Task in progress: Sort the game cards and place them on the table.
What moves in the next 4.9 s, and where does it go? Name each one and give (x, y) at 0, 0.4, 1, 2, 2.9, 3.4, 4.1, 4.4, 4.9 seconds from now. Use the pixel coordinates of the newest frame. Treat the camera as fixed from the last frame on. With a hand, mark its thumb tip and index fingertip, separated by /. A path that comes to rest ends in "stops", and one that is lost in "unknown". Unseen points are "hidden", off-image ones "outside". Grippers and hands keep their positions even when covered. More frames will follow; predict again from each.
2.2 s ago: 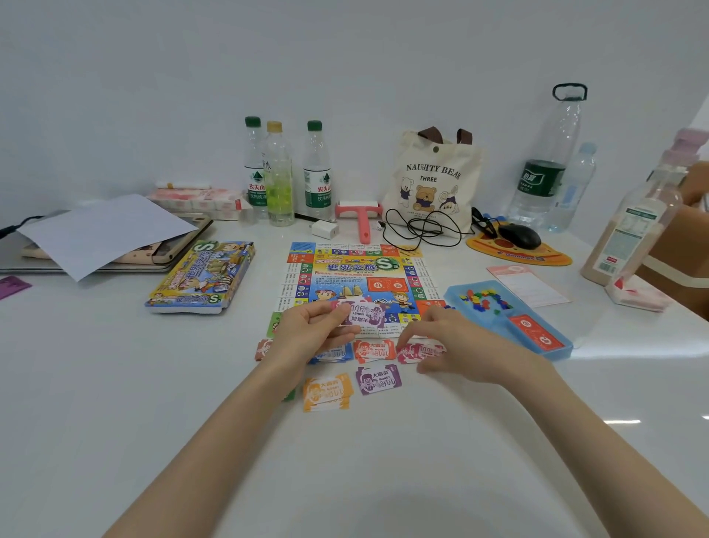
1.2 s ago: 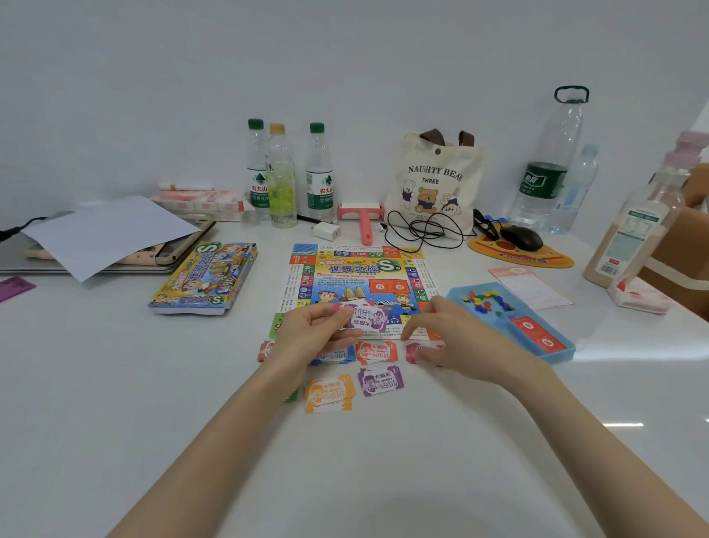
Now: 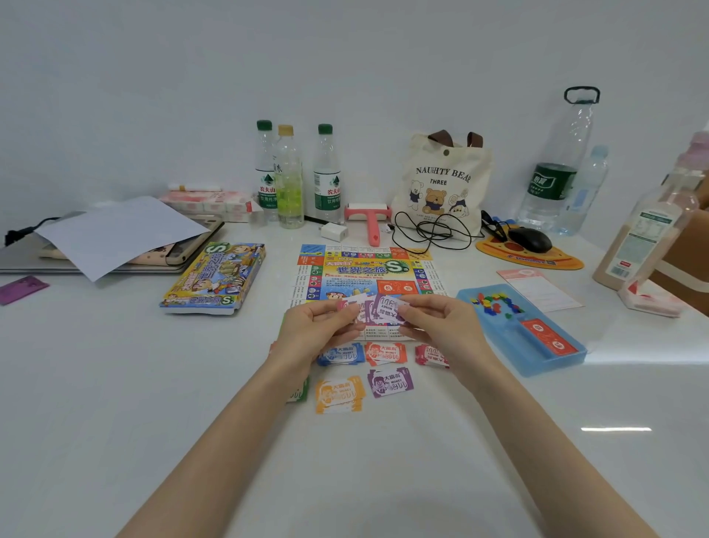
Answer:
purple play money card: (387, 311) (375, 313) (366, 293) (388, 382) stops
brown play money card: hidden hidden hidden (346, 297) (355, 305) (364, 293) (337, 298) (302, 337) (290, 353)
blue play money card: hidden hidden hidden hidden hidden hidden (303, 277) (284, 275) (279, 276)
left hand: (359, 306)/(355, 305) (366, 310)/(360, 307) (363, 306)/(360, 299) (339, 300)/(331, 298) (349, 308)/(337, 301) (358, 304)/(357, 301) (297, 287)/(292, 291) (282, 285)/(274, 290) (277, 284)/(269, 291)
right hand: (397, 307)/(397, 302) (383, 305)/(389, 281) (374, 294)/(380, 287) (386, 372)/(384, 360) (380, 387)/(371, 370) (373, 298)/(375, 295) (341, 297)/(337, 299) (297, 328)/(303, 324) (281, 345)/(282, 339)

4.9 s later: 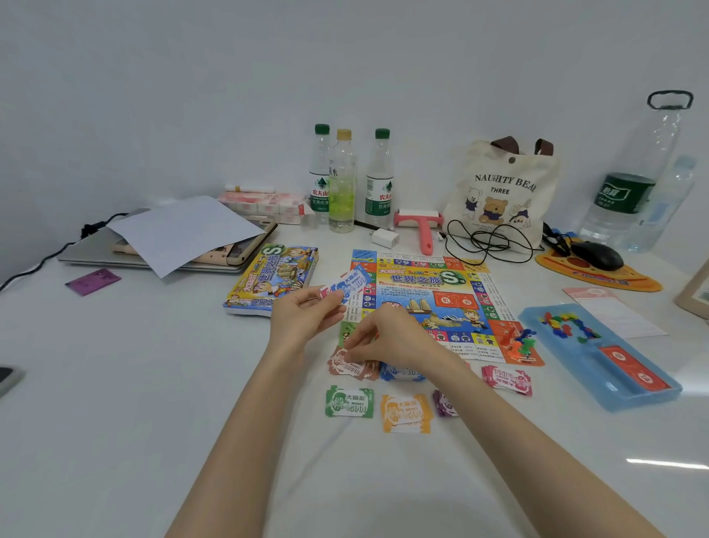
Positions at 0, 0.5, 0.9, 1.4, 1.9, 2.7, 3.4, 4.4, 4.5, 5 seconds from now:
blue play money card: (348, 285) (350, 287) (378, 309) (411, 328) (401, 370) (405, 369) hidden hidden hidden hidden
blue play money card: hidden hidden hidden (373, 308) (379, 310) (406, 330) (399, 368) stops
pink play money card: hidden hidden hidden hidden hidden (374, 312) (367, 306) (347, 323) stops
left hand: (343, 293)/(336, 299) (344, 295)/(336, 302) (374, 315)/(368, 311) (364, 312)/(358, 308) (371, 313)/(364, 308) (375, 319)/(370, 314) (367, 312)/(357, 309) (349, 327)/(343, 319) stops
right hand: (343, 355)/(343, 348) (359, 323)/(355, 321) (389, 295)/(390, 296) (414, 316)/(410, 313) (403, 359)/(415, 359) (414, 325)/(416, 324) (403, 352)/(404, 341) (388, 339)/(378, 340) stops

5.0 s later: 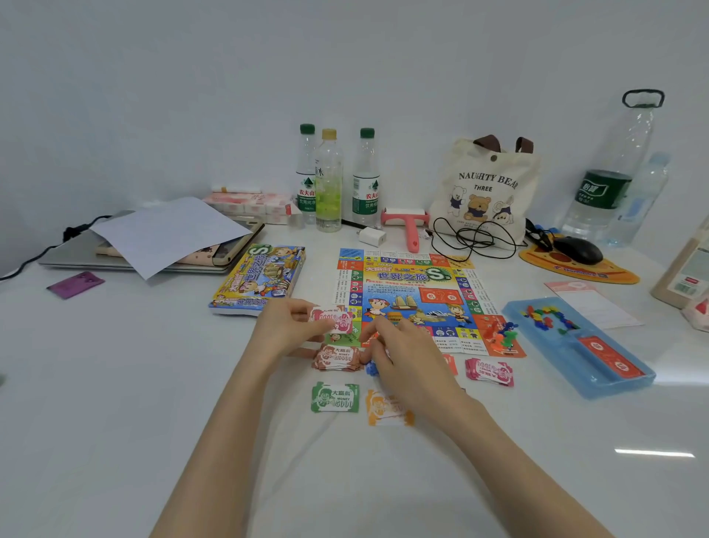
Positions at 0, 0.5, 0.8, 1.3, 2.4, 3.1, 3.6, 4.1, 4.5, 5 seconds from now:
pink play money card: (331, 321) (373, 310) (401, 309) (403, 308) (496, 368) stops
brown play money card: hidden hidden (370, 304) (379, 316) (404, 323) (409, 329) (426, 334) (371, 343) (338, 354) (344, 359)
blue play money card: hidden hidden hidden hidden hidden (403, 330) (409, 326) (348, 302) (336, 293) (347, 306)
left hand: (335, 323)/(328, 318) (376, 315)/(368, 307) (381, 312)/(377, 306) (394, 324)/(389, 316) (411, 329)/(402, 318) (419, 335)/(403, 322) (403, 324)/(400, 321) (331, 293)/(332, 293) (322, 287)/(324, 289) (337, 295)/(339, 298)
right hand: (372, 334)/(362, 336) (383, 308)/(388, 308) (405, 300)/(408, 296) (404, 302)/(411, 292) (489, 349)/(480, 351) (435, 323)/(430, 322) (439, 327)/(439, 321) (383, 338)/(380, 337) (347, 343)/(342, 345) (368, 319)/(364, 319)

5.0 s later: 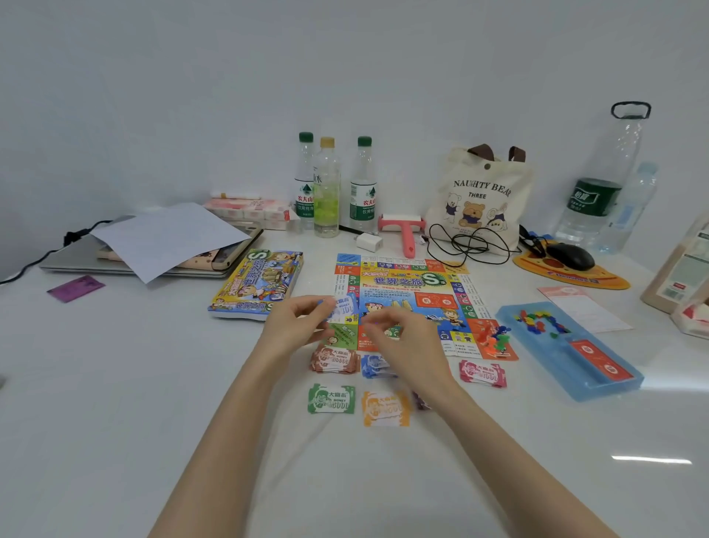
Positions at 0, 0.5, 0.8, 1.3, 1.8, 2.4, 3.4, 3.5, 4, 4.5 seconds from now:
blue play money card: (343, 308) (390, 338) (389, 363) (371, 368) stops
left hand: (334, 299)/(336, 302) (378, 321)/(376, 320) (371, 332)/(373, 329) (340, 362)/(335, 336) (333, 376)/(325, 350) (331, 377)/(320, 356) (324, 373)/(324, 360) (326, 371)/(326, 359) stops
right hand: (364, 323)/(360, 322) (392, 331)/(395, 321) (388, 354)/(390, 342) (362, 347)/(362, 331) (341, 367)/(350, 347) (344, 371)/(355, 351) (343, 353)/(340, 340) (340, 354)/(339, 341) (341, 360)/(341, 350) (336, 360)/(338, 352)

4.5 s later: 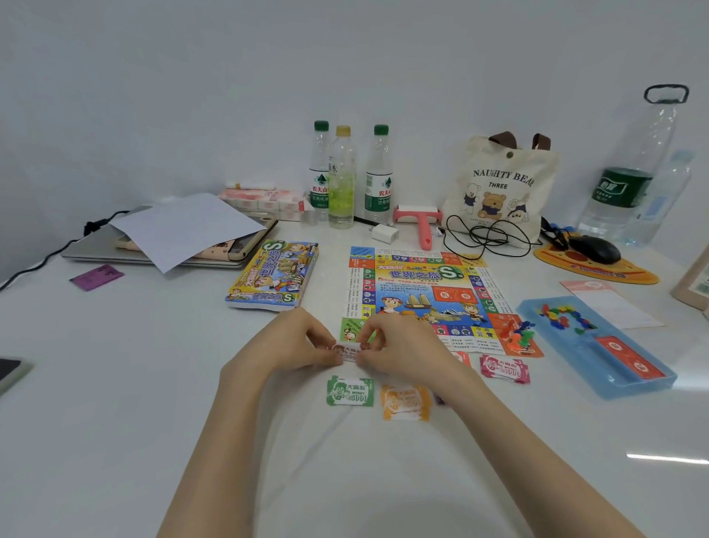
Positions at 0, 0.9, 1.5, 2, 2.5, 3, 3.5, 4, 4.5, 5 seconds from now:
blue play money card: (396, 361) (396, 361) (396, 361) (408, 356) (404, 358) (404, 359) (408, 360) (413, 361) (410, 363) (408, 362)
left hand: (345, 358)/(341, 353) (339, 354)/(335, 349) (360, 338)/(357, 334) (401, 368)/(388, 335) (398, 373)/(386, 335) (402, 380)/(388, 342) (415, 367)/(400, 323) (417, 368)/(404, 339) stops
right hand: (354, 352)/(356, 344) (352, 354)/(358, 350) (395, 342)/(389, 330) (401, 367)/(388, 339) (398, 373)/(388, 341) (399, 359)/(396, 335) (442, 356)/(435, 334) (443, 366)/(435, 339) (438, 348)/(428, 347) (423, 354)/(412, 352)

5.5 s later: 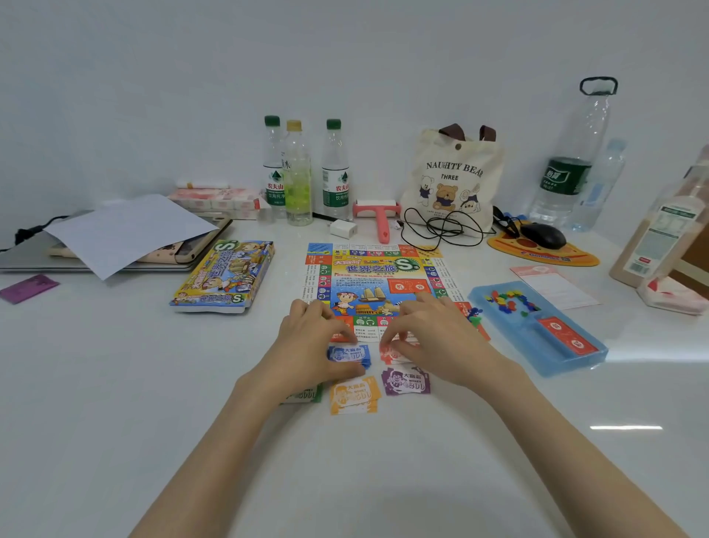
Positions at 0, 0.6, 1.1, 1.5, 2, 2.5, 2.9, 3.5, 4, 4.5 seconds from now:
blue play money card: (349, 355) (365, 358) (365, 358) (365, 358) (365, 358) (365, 358) (365, 358) (365, 358) (365, 358) hidden
yellow-orange play money card: (354, 395) (354, 395) (354, 395) (354, 395) (356, 394) (362, 395) (357, 395) (357, 393) (359, 389) (377, 391)
left hand: (369, 363)/(360, 332) (358, 327)/(385, 325) (358, 329)/(383, 330) (358, 327)/(387, 333) (367, 324)/(393, 326) (390, 411)/(373, 359) (373, 404)/(366, 358) (368, 393)/(364, 363) (380, 388)/(371, 368) (427, 415)/(405, 367)
right hand: (382, 335)/(372, 334) (396, 356)/(397, 332) (394, 356)/(393, 335) (392, 351)/(392, 336) (399, 392)/(399, 356) (400, 389)/(399, 366) (410, 360)/(401, 361) (405, 346)/(395, 358) (405, 349)/(397, 364) (409, 345)/(399, 361)

